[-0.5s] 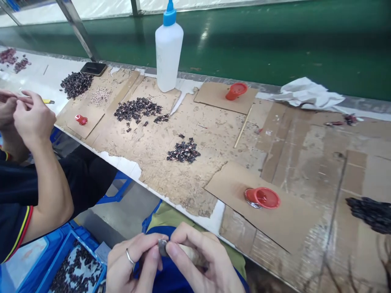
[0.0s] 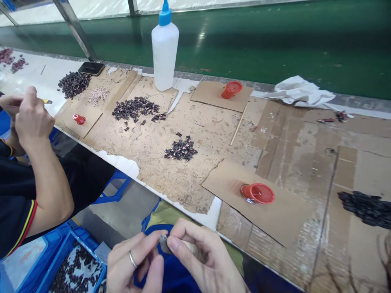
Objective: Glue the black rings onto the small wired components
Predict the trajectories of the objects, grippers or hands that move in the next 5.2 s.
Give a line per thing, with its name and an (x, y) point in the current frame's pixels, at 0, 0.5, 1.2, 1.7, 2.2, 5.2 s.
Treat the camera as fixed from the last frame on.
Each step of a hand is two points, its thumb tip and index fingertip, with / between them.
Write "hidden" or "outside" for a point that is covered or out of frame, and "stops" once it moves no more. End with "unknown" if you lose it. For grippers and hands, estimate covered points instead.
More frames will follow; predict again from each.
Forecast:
white-handled knife: (183, 247) (192, 233) (180, 241) (181, 241) (194, 213) (300, 119)
left hand: (154, 250)/(156, 236) (153, 231)/(154, 228) (153, 238)/(165, 221) unknown
right hand: (172, 238)/(172, 254) (171, 216)/(175, 231) (161, 227)/(165, 245) (159, 228)/(168, 246) (176, 204)/(178, 223) (390, 263)/(349, 236)

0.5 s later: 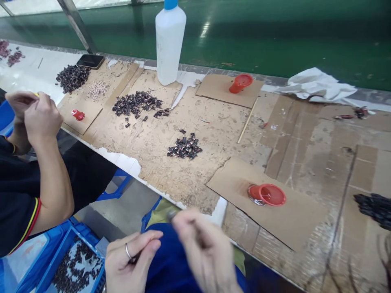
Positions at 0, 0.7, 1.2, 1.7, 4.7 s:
white-handled knife: (195, 234) (183, 243) (184, 243) (198, 214) (316, 114)
left hand: (155, 234)/(157, 231) (156, 242)/(168, 224) unknown
right hand: (175, 218)/(178, 234) (164, 230)/(167, 248) (162, 232)/(171, 250) (180, 206)/(182, 225) outside/(367, 242)

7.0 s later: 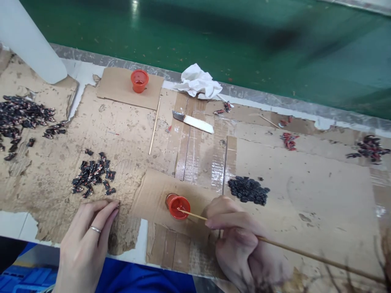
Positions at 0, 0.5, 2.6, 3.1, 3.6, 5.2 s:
long wooden skewer: (281, 246) (288, 226) (266, 214) (314, 272) (275, 274) hidden
small black wired component: (117, 206) (156, 243) (188, 255) (205, 256) (214, 262) (219, 258)
small black ring: hidden hidden hidden (241, 226) (217, 256) hidden
left hand: (111, 212)/(116, 203) (155, 243)/(163, 240) (171, 261)/(176, 253) (193, 262)/(202, 249) (210, 267)/(214, 262) (215, 265)/(228, 255)
right hand: (228, 223)/(207, 229) (281, 217)/(239, 228) (243, 199)/(235, 202) (251, 227)/(281, 261) (222, 254)/outside unknown

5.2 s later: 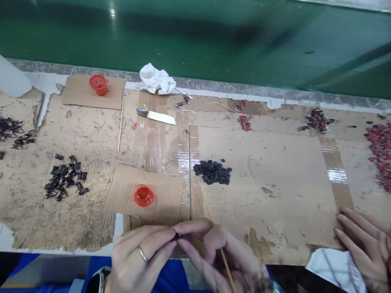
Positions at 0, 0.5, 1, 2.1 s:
small black wired component: (177, 235) (238, 194) (238, 194) hidden
small black wired component: hidden (86, 192) (93, 192) (140, 231)
left hand: (174, 242)/(182, 231) (77, 194)/(71, 188) (85, 202)/(92, 192) (133, 234)/(137, 232)

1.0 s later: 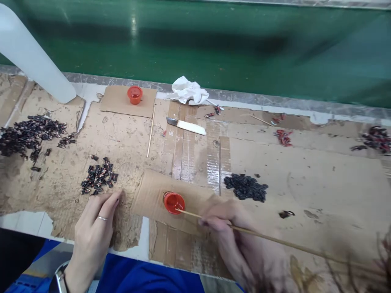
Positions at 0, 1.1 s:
long wooden skewer: (275, 240) (263, 236)
small black wired component: (121, 192) (170, 238)
left hand: (113, 201)/(121, 193) (163, 240)/(167, 239)
right hand: (207, 209)/(209, 225) (250, 221)/(223, 241)

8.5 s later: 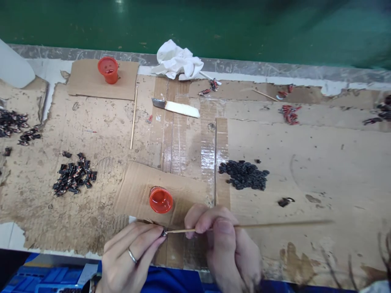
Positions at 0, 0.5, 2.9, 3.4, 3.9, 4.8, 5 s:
long wooden skewer: hidden hidden hidden hidden (258, 234) (264, 213) (283, 210)
small black wired component: (164, 233) (169, 234) hidden (274, 203) stops
small black wired component: hidden hidden hidden hidden (96, 200) (110, 207) (129, 230)
left hand: (160, 235)/(166, 234) (151, 243)/(167, 233) (199, 268)/(200, 248) (89, 186)/(82, 183) (93, 202)/(90, 199) (100, 223)/(108, 214) (120, 241)/(130, 233)

